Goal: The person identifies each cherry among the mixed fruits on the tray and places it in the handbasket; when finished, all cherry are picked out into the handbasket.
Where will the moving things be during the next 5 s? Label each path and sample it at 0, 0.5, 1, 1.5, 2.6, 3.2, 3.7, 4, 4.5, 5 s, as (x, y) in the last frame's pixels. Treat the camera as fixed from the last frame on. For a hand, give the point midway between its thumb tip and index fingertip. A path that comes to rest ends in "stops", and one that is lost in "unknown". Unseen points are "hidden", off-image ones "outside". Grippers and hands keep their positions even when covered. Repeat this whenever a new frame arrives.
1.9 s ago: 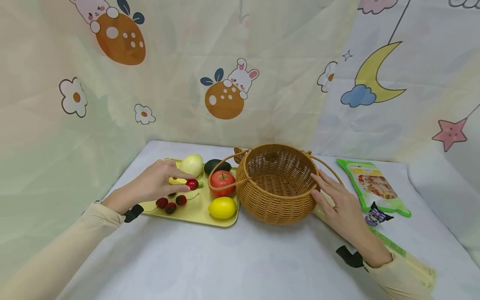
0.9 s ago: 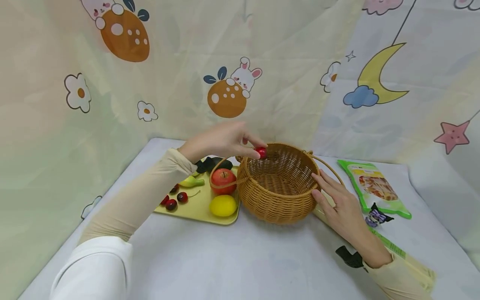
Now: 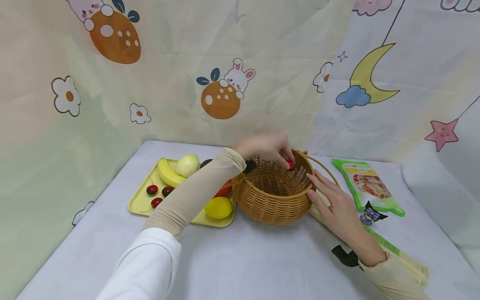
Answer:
bright red cherry: (290, 165) (291, 172) (275, 192) stops
left hand: (293, 167) (295, 176) (295, 175) (295, 175) (287, 154) (229, 165) (174, 189) (158, 199) (175, 200) (181, 202)

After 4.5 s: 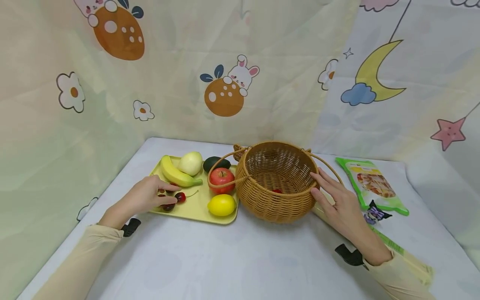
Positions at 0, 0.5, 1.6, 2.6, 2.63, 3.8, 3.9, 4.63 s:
red and black cherry: (180, 197) (182, 198) (182, 195) (222, 148) (226, 147) (289, 156) (290, 158) (290, 167)
left hand: (178, 197) (184, 199) (185, 197) (225, 150) (228, 148) (293, 158) (294, 159) (295, 169)

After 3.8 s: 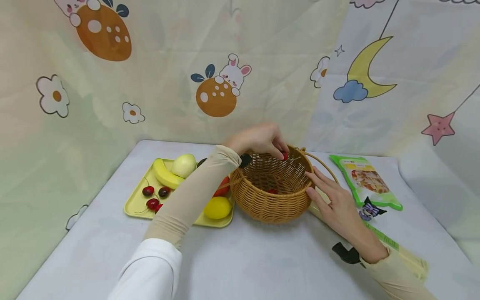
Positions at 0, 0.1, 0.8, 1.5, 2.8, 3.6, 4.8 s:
red and black cherry: (284, 156) (285, 158) (286, 167) (277, 184) stops
left hand: (288, 158) (289, 159) (291, 169) (291, 169) (292, 156) (230, 161) (162, 192)

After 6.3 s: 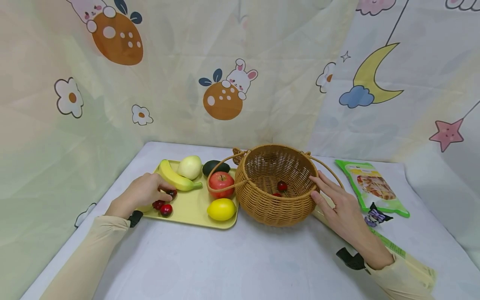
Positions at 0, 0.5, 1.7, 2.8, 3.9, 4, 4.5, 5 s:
dark purple cherry: (172, 194) (172, 194) (220, 167) (280, 158) (292, 173) (292, 173) hidden hidden
left hand: (175, 196) (176, 196) (222, 170) (283, 162) (295, 175) stops

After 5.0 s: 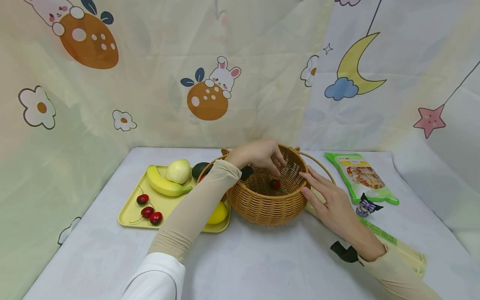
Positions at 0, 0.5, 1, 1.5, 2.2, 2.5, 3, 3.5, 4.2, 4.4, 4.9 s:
left hand: (286, 173) (286, 171) (293, 158) (280, 151) (181, 183) (154, 199) (138, 205) (141, 199) (147, 202) stops

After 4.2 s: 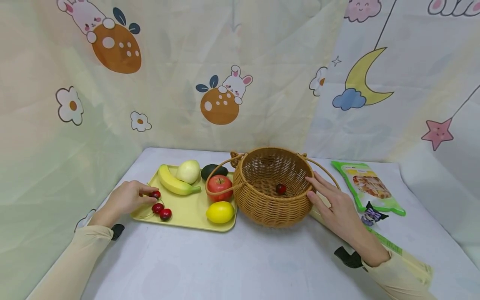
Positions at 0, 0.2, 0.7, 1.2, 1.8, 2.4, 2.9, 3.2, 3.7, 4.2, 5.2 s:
deep red cherry: (155, 195) (154, 195) (155, 195) (149, 187) (192, 171) (251, 167) (278, 162) (285, 161) (291, 170) (292, 175) (284, 194)
left hand: (158, 198) (158, 198) (158, 198) (152, 189) (194, 173) (254, 170) (280, 165) (288, 163) (295, 173) (295, 176) (295, 177)

